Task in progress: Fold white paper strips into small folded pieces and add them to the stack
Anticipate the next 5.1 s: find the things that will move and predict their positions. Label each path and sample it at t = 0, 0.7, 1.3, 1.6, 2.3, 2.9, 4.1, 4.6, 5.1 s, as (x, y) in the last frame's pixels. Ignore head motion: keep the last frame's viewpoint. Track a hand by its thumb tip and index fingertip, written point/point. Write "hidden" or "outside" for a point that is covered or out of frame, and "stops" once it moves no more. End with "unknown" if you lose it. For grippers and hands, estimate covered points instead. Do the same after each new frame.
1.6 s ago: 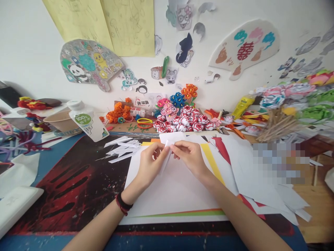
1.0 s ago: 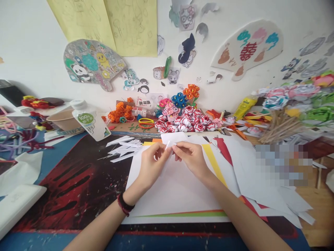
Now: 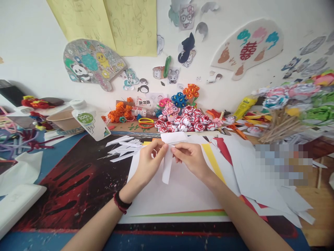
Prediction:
white paper strip: (168, 163) (172, 167) (173, 162) (175, 158) (180, 152) (180, 145) (170, 156) (174, 156) (174, 155)
left hand: (167, 145)/(167, 152) (170, 148)/(167, 159) (173, 150)/(168, 161) (174, 152)/(169, 163) (180, 157)/(175, 169) (176, 152)/(173, 166) (160, 145)/(161, 146) (164, 145)/(166, 143) (168, 145)/(167, 147)
right hand: (173, 149)/(172, 155) (173, 150)/(175, 158) (177, 145)/(178, 153) (179, 143)/(180, 152) (186, 137)/(186, 142) (186, 137)/(175, 141) (169, 154)/(171, 159) (171, 150)/(176, 158) (171, 149)/(177, 158)

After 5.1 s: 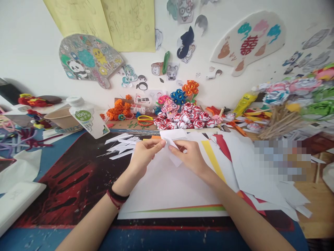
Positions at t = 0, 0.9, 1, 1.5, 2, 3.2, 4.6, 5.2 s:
white paper strip: (173, 152) (175, 156) (175, 156) (176, 157) (177, 157) stops
left hand: (166, 142)/(166, 144) (169, 146)/(166, 148) (168, 146)/(165, 148) (167, 144)/(166, 147) (168, 145)/(165, 148) (170, 148)/(165, 150) (168, 145)/(163, 153) (166, 147)/(163, 155)

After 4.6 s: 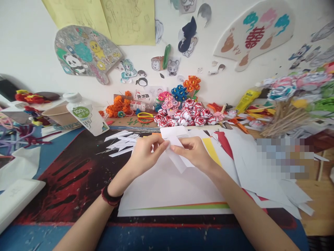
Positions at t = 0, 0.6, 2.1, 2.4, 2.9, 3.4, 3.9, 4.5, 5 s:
white paper strip: (178, 154) (180, 155) (173, 128) (173, 129) (172, 128) (169, 126) (176, 126) (177, 129) (179, 132)
left hand: (169, 142)/(164, 151) (167, 144)/(164, 153) (170, 141)/(168, 147) (170, 141)/(169, 147) (161, 145)/(172, 146) (166, 142)/(170, 142) (167, 139)/(162, 123) (168, 141)/(167, 144) (167, 140)/(167, 145)
right hand: (171, 147)/(180, 156) (172, 147)/(172, 152) (174, 141)/(176, 147) (174, 143)/(175, 148) (175, 142)/(178, 148) (172, 147)/(171, 142) (172, 143)/(170, 135) (170, 146)/(166, 139) (170, 147)/(166, 144)

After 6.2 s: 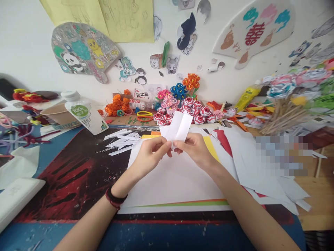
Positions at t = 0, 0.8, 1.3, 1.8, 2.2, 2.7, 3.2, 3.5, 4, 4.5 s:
white paper strip: (179, 129) (176, 132) (174, 144) (172, 149) (171, 149) (170, 149) (173, 152) stops
left hand: (172, 142)/(170, 153) (168, 140)/(165, 153) (167, 138)/(166, 142) (163, 140)/(166, 136) (162, 135)/(164, 137) (164, 136)/(167, 141) (169, 141)/(167, 143) stops
right hand: (174, 143)/(174, 146) (171, 144)/(170, 146) (172, 141)/(170, 142) (169, 145)/(168, 148) (168, 146)/(169, 151) (168, 146)/(170, 152) (169, 148)/(173, 153) (169, 146)/(174, 154) stops

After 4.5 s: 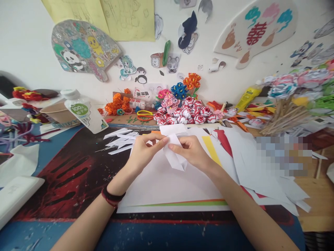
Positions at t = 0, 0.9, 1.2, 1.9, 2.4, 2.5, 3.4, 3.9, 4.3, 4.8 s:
white paper strip: (175, 153) (175, 154) (176, 154) (177, 155) (171, 126) (174, 129) (177, 130) (172, 129) (176, 128) (178, 132)
left hand: (169, 139)/(168, 143) (167, 138)/(166, 144) (170, 141)/(163, 152) (170, 143)/(169, 145) (168, 138)/(166, 141) (173, 142)/(168, 146) (162, 144)/(173, 142) (169, 143)/(170, 137) (168, 138)/(167, 141) (167, 139)/(168, 144)
right hand: (170, 145)/(177, 154) (169, 148)/(176, 156) (170, 148)/(179, 156) (169, 150)/(174, 156) (171, 139)/(169, 138) (173, 138)/(172, 142) (176, 137)/(181, 148) (174, 140)/(173, 146) (172, 143)/(168, 140) (171, 144)/(167, 142)

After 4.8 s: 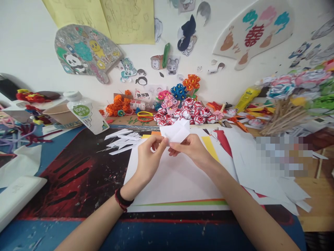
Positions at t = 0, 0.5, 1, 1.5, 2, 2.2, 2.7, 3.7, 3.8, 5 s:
white paper strip: (177, 132) (178, 134) (178, 134) (181, 132) (183, 130) (180, 134) (170, 145) (172, 159) stops
left hand: (167, 139)/(168, 144) (168, 139)/(167, 145) (167, 138)/(166, 148) (170, 142)/(167, 152) (169, 140)/(167, 148) (167, 141)/(164, 146) (162, 146)/(159, 148) (163, 154)/(163, 155) (164, 154)/(163, 156) (164, 155)/(166, 153)
right hand: (170, 144)/(167, 142) (171, 146)/(170, 144) (172, 146)/(172, 146) (174, 144)/(174, 144) (174, 141)/(175, 142) (172, 143)/(170, 140) (176, 138)/(177, 140) (178, 154)/(181, 154) (178, 154)/(182, 155) (179, 153)/(177, 151)

